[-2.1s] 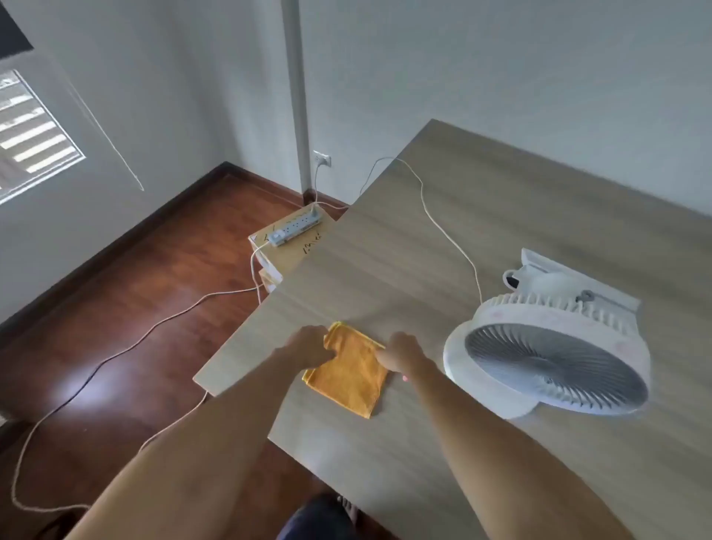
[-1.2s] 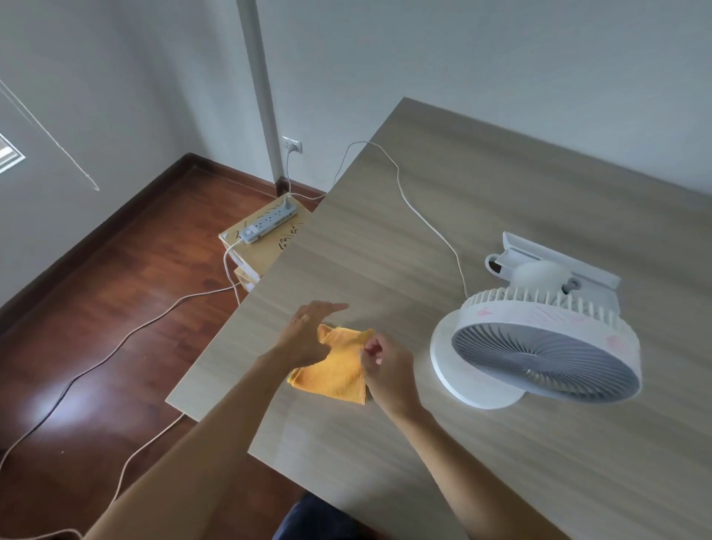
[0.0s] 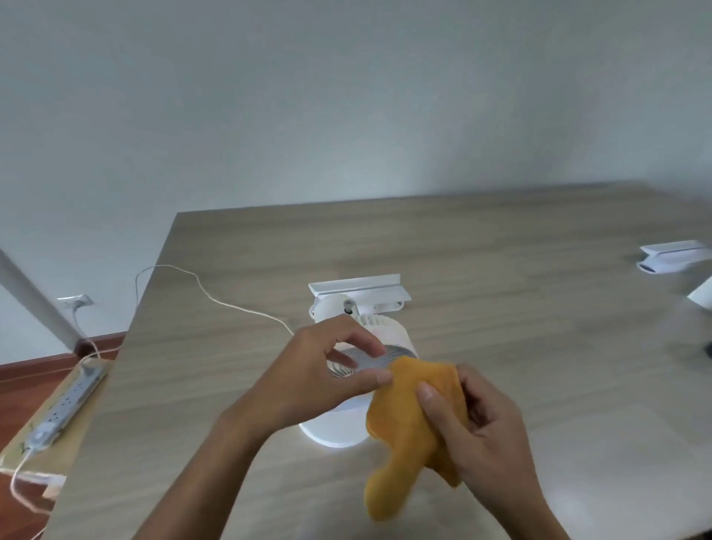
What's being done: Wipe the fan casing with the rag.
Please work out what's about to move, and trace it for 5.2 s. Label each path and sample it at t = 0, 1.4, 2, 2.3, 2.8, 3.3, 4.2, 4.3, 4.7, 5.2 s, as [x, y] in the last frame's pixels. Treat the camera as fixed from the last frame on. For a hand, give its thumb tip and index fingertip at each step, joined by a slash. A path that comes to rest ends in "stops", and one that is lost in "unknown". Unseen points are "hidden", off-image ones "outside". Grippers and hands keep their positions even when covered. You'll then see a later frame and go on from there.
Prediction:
orange rag: [413, 425] [379, 324] [411, 349] [411, 330] [396, 322] [394, 316] [406, 339] [418, 343] [388, 337] [392, 338]
white desk fan: [358, 367] [322, 363] [346, 363] [345, 365] [342, 367] [341, 368] [341, 365] [341, 365] [331, 367] [335, 367]
left hand: [392, 375]/[384, 351] [331, 363]/[330, 330] [331, 373]/[326, 329] [326, 374]/[320, 332] [325, 374]/[320, 332] [325, 373]/[318, 332] [317, 380]/[326, 332] [318, 379]/[327, 325] [326, 376]/[325, 335] [329, 376]/[325, 337]
right hand: [418, 389]/[424, 399] [332, 350]/[332, 341] [422, 345]/[409, 328] [410, 345]/[394, 324] [411, 340]/[390, 329] [396, 337]/[389, 316] [405, 365]/[413, 376] [394, 374]/[409, 383] [343, 389]/[368, 381] [374, 370]/[384, 377]

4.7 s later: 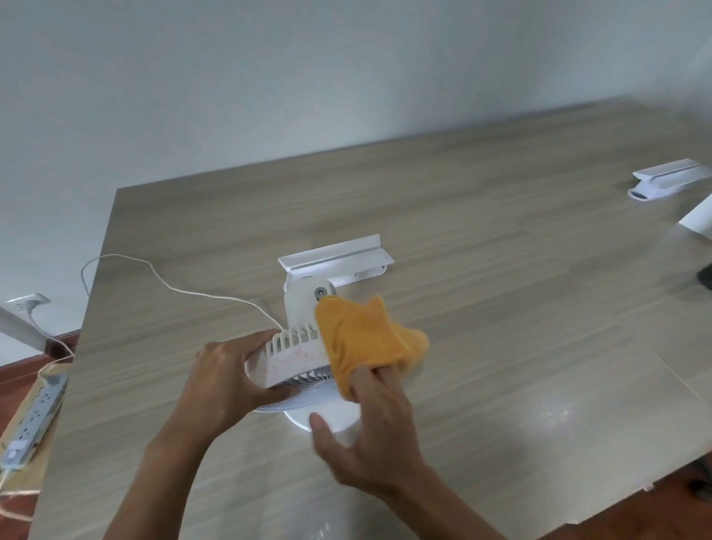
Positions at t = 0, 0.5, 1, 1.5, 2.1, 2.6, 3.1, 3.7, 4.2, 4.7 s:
orange rag: [365, 335] [370, 335] [399, 355] [355, 332] [387, 394] [379, 331] [366, 340] [308, 350] [357, 342] [312, 350]
white desk fan: [308, 361] [314, 361] [325, 358] [307, 359] [329, 358] [319, 356] [310, 361] [326, 381] [324, 364] [337, 358]
left hand: [295, 390]/[290, 336] [300, 388]/[291, 337] [296, 391]/[288, 339] [291, 390]/[289, 335] [291, 389]/[288, 331] [299, 385]/[295, 332] [326, 421]/[307, 303] [247, 365]/[270, 327] [381, 371]/[373, 327] [306, 373]/[310, 335]
right hand: [315, 409]/[345, 393] [352, 378]/[364, 382] [410, 364]/[407, 380] [330, 379]/[340, 375] [420, 359]/[401, 362] [344, 377]/[354, 381] [345, 384]/[335, 389] [391, 372]/[381, 321] [374, 371]/[382, 311] [366, 374]/[373, 319]

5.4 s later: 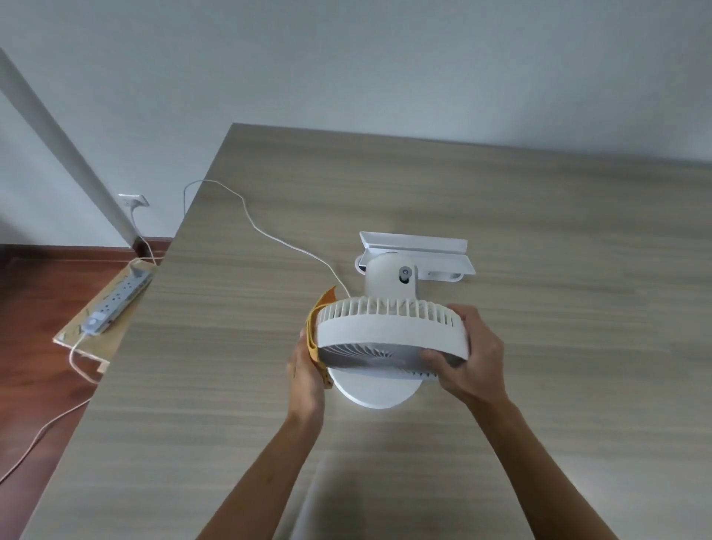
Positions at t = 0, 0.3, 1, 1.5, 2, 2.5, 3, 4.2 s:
orange rag: [316, 332] [320, 323] [322, 310] [352, 301] [403, 271] [320, 342] [322, 292] [359, 284]
white desk fan: [388, 334] [390, 324] [395, 329] [405, 337] [409, 341] [392, 338] [396, 339] [376, 353]
left hand: [303, 336]/[328, 353] [306, 313]/[341, 316] [308, 307]/[338, 303] [337, 303]/[346, 272] [422, 281]/[417, 254] [304, 337]/[336, 341] [314, 301]/[336, 307] [366, 362]/[348, 271]
right hand: [422, 343]/[437, 310] [429, 295]/[439, 276] [443, 289]/[444, 278] [461, 313]/[456, 300] [453, 311]/[453, 301] [449, 307]/[451, 300] [445, 316]/[448, 300] [337, 288]/[343, 239]

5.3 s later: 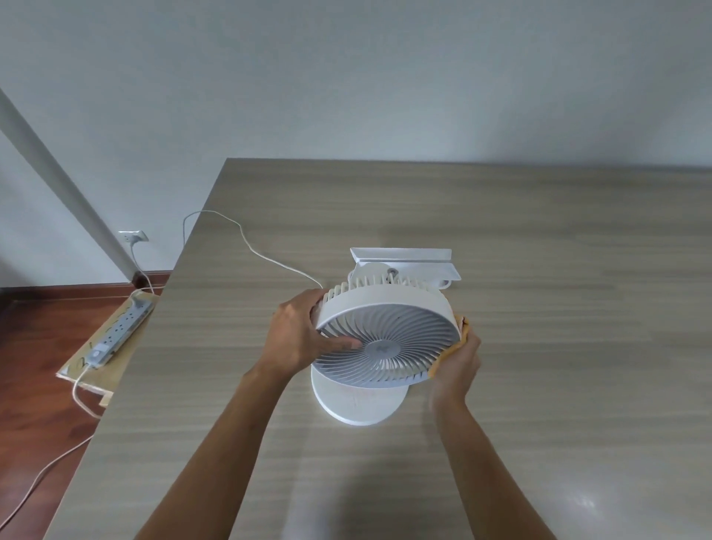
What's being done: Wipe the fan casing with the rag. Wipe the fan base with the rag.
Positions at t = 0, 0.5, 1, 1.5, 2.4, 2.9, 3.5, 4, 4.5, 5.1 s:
orange rag: [454, 345] [419, 407] [423, 438] [407, 428] [407, 375] [389, 371] [391, 387] [387, 390] [365, 401] [378, 403]
left hand: [364, 341]/[334, 305] [362, 361]/[316, 283] [361, 427]/[306, 377] [341, 416]/[311, 375] [356, 417]/[321, 347] [361, 425]/[337, 363] [362, 431]/[338, 362] [362, 431]/[337, 363] [348, 423]/[330, 361] [348, 422]/[335, 366]
right hand: [467, 329]/[444, 324] [441, 389]/[413, 374] [436, 409]/[409, 409] [409, 396]/[395, 397] [401, 344]/[407, 339] [387, 356]/[383, 350] [392, 384]/[387, 366] [386, 388]/[382, 369] [358, 401]/[350, 379] [382, 403]/[370, 382]

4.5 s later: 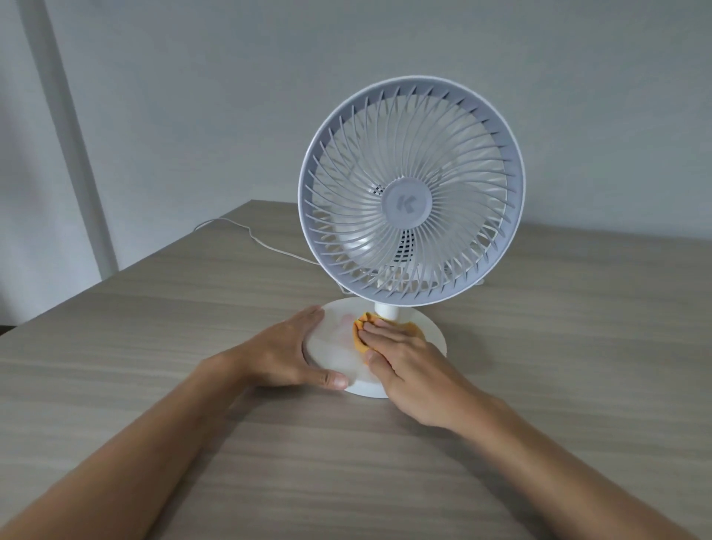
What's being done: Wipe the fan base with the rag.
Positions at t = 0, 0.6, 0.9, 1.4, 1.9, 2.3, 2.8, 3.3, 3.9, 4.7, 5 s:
orange rag: [378, 331] [399, 337] [373, 342] [369, 337] [401, 356] [314, 288] [366, 306] [380, 334] [382, 346] [417, 327] [413, 333]
left hand: [348, 382]/[331, 305] [349, 380]/[336, 309] [348, 382]/[337, 309] [349, 386]/[334, 308] [396, 364]/[392, 340] [300, 275]/[295, 275] [367, 298]/[360, 303] [386, 344]/[390, 326] [320, 314]/[324, 293] [322, 333]/[327, 310] [325, 333]/[325, 311]
right hand: [367, 345]/[357, 322] [403, 354]/[385, 330] [371, 369]/[350, 341] [360, 356]/[343, 327] [436, 322]/[438, 347] [420, 336]/[430, 341] [415, 383]/[419, 328] [417, 384]/[420, 330] [397, 370]/[396, 299] [418, 323]/[403, 321] [418, 325]/[401, 325]

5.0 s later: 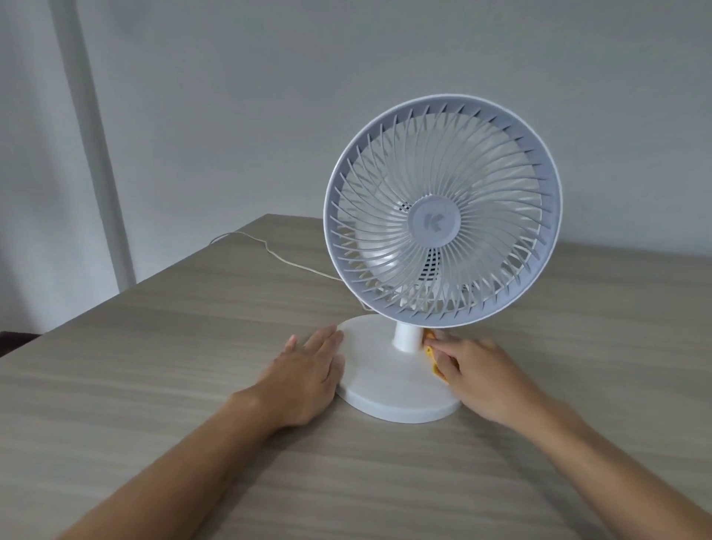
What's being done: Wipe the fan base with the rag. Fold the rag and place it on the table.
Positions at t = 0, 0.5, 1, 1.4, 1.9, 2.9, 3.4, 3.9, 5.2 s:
orange rag: [434, 355] [402, 400] [435, 344] [427, 361] [433, 375] [386, 389] [482, 367] [422, 461] [433, 439]
left hand: [342, 354]/[342, 329] [340, 355]/[342, 327] [341, 356]/[345, 328] [345, 354]/[344, 327] [339, 352]/[343, 324] [340, 354]/[341, 324] [341, 353]/[342, 325] [341, 353]/[342, 326] [377, 382]/[367, 396]
right hand: [440, 347]/[421, 346] [399, 402]/[373, 376] [441, 333]/[446, 354] [423, 379]/[407, 378] [434, 371]/[410, 365] [396, 409]/[363, 377] [493, 360]/[479, 358] [420, 491]/[398, 457] [497, 355]/[517, 365]

